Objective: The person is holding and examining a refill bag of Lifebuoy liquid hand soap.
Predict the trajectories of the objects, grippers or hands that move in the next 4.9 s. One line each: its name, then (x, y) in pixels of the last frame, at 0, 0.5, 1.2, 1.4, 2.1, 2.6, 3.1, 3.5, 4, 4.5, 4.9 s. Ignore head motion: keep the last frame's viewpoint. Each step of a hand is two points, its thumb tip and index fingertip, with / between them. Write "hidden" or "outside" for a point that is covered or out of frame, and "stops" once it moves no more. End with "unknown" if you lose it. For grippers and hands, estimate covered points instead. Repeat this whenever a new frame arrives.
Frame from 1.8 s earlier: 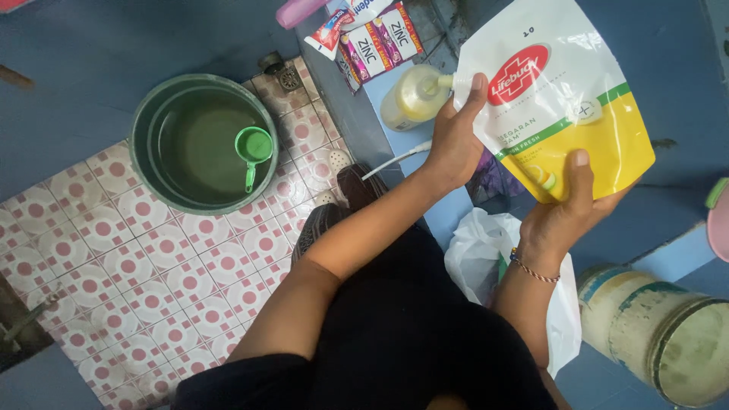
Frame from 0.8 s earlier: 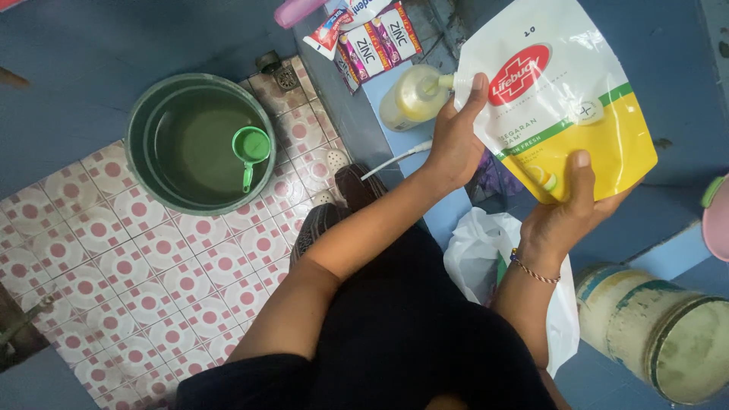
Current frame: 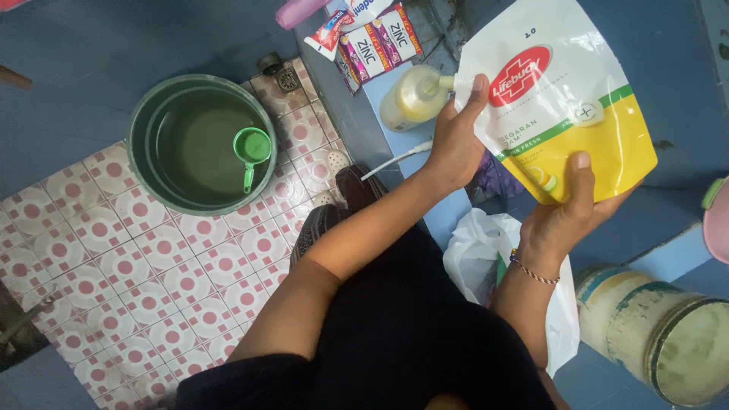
right hand: (584, 155)/(626, 140) (585, 155)/(625, 142) (586, 154)/(624, 135) (586, 154)/(624, 136) (581, 153)/(611, 135) (581, 153)/(614, 135) (583, 153)/(614, 136) (583, 153)/(615, 135) stops

